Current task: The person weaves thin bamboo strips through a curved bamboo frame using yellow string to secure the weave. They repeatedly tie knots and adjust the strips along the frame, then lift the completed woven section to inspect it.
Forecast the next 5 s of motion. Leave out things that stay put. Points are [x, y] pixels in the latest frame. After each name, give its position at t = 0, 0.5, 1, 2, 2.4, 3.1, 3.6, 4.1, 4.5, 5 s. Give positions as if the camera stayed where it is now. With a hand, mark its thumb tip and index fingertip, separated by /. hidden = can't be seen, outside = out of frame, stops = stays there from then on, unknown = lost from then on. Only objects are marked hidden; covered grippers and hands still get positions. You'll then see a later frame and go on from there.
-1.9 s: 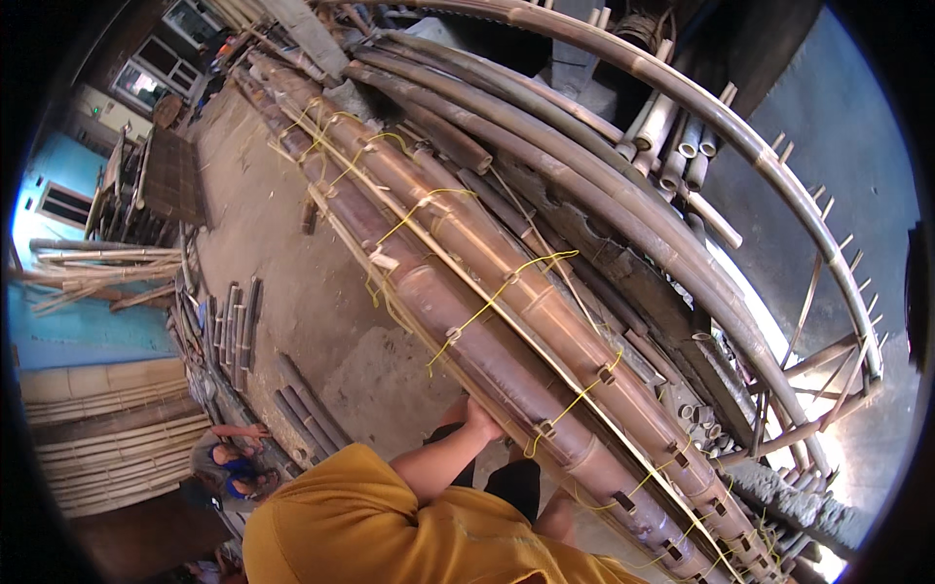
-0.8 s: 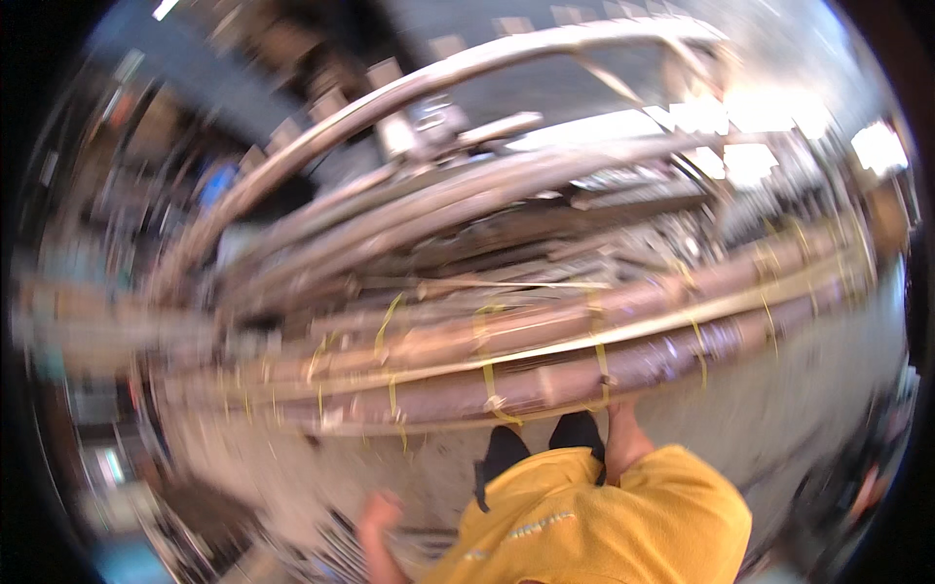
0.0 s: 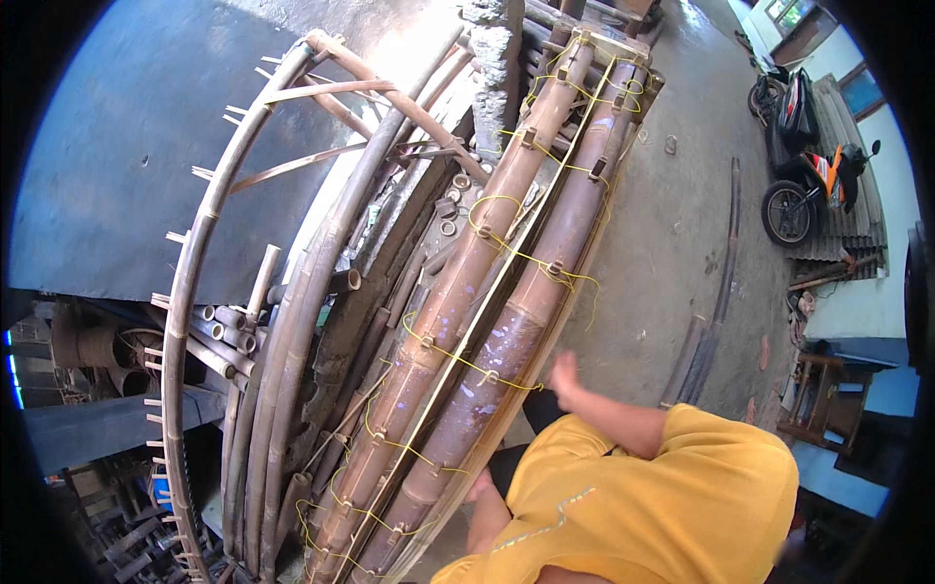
woven bamboo slat blind: hidden hidden hidden hidden hidden [481, 322] [421, 298] [415, 318] [387, 331] [468, 305]
yellow tie string: [558, 273] [549, 259] [540, 249] [551, 252] [544, 262] [544, 262] [544, 262] [544, 262] hidden hidden
right hand: [559, 350]/[553, 359] [560, 258]/[564, 279] [539, 259]/[547, 244] [564, 270]/[581, 282] [574, 316]/[548, 324] [516, 346]/[493, 347] [511, 369]/[502, 375] [485, 365]/[487, 357] [477, 363]/[472, 361] [497, 397]/[499, 396]

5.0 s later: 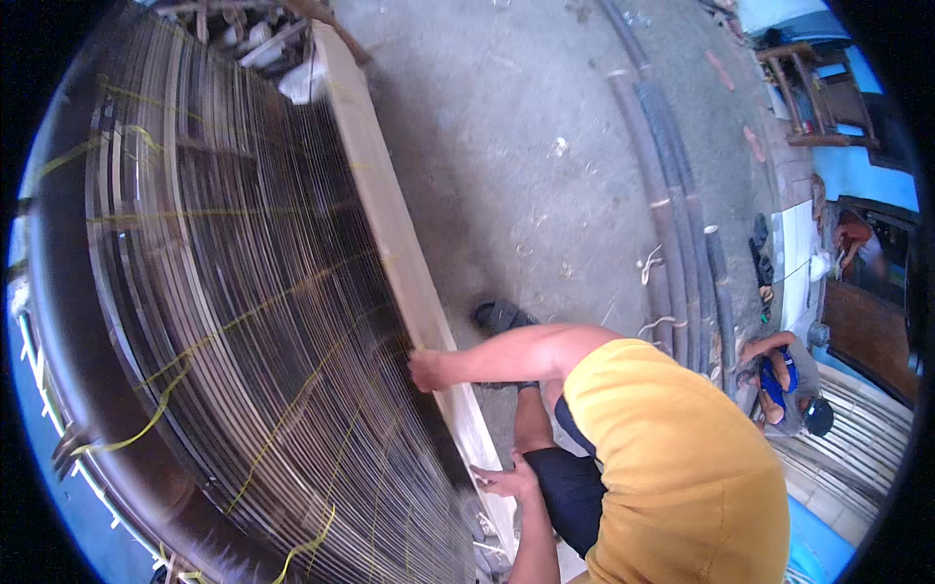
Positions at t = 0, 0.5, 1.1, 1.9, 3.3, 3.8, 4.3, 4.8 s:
woven bamboo slat blind: [307, 321] [387, 368] [477, 494] [459, 487] [498, 474] [482, 464] [488, 474] [549, 473]
left hand: [514, 450]/[469, 470] [562, 464]/[554, 463] [708, 448]/[699, 449] [780, 323]/[773, 317] [788, 313]/[781, 304] [787, 318]/[780, 310] [770, 346]/[764, 339] [772, 349]/[765, 344]
right hand: [430, 385]/[433, 380] [555, 425]/[546, 410] [597, 368]/[586, 350] [605, 334]/[591, 317] [607, 320]/[595, 306] [595, 316]/[581, 303] [613, 318]/[601, 302] [677, 309]/[667, 291]

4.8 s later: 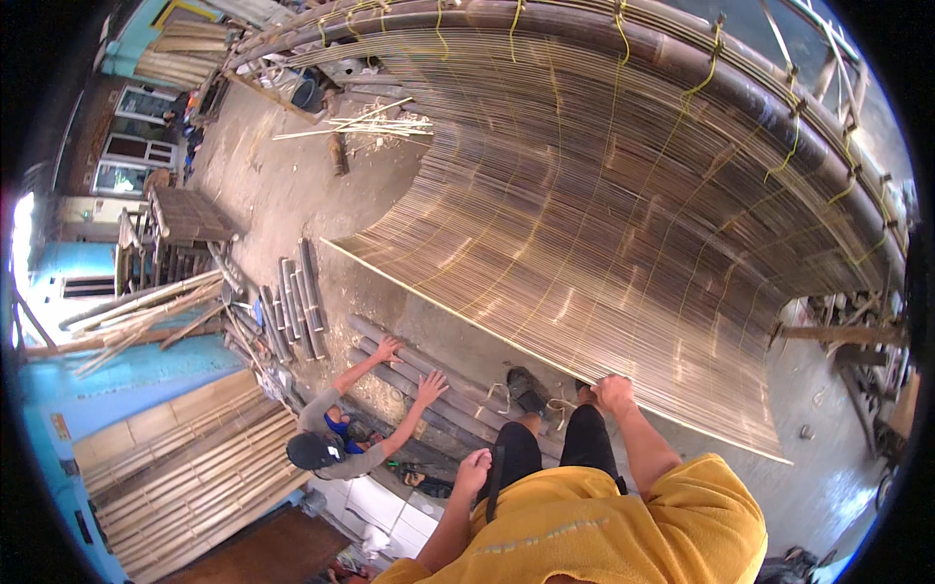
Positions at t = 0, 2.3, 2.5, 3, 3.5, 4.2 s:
woven bamboo slat blind: [584, 234] [607, 204] stops
left hand: [487, 455]/[488, 452] [437, 400]/[439, 398] [461, 369]/[464, 368] [476, 299]/[480, 302] [487, 259]/[488, 262] [518, 279]/[521, 283]
right hand: [593, 389]/[603, 389] [607, 417]/[603, 421] [642, 360]/[641, 363] [692, 261]/[687, 267] [673, 299]/[677, 296] [676, 197]/[671, 200]

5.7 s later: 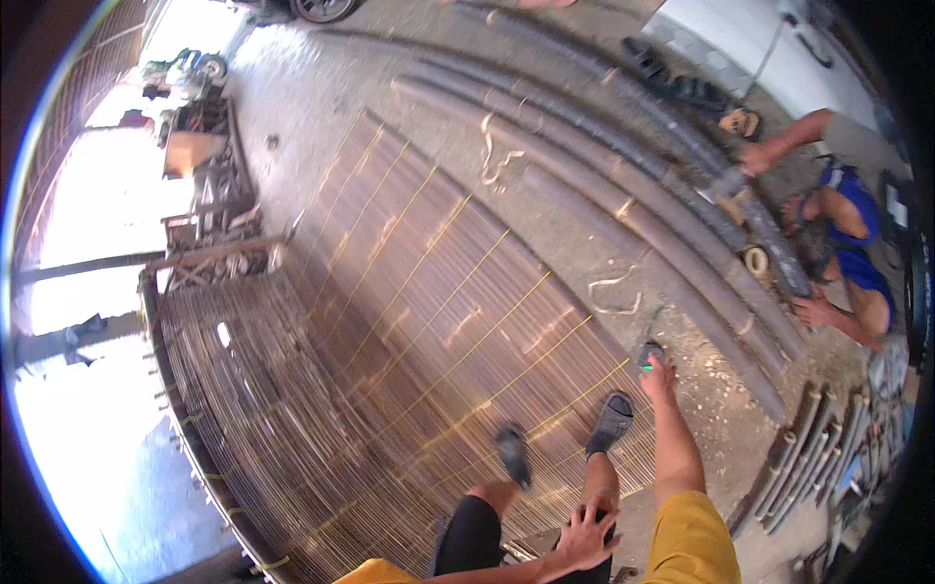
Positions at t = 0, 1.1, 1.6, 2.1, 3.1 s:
green tape measure: [650, 358] outside outside outside outside
left hand: [623, 538]/[620, 511] outside outside outside outside
right hand: [639, 379]/[651, 354] outside outside outside outside

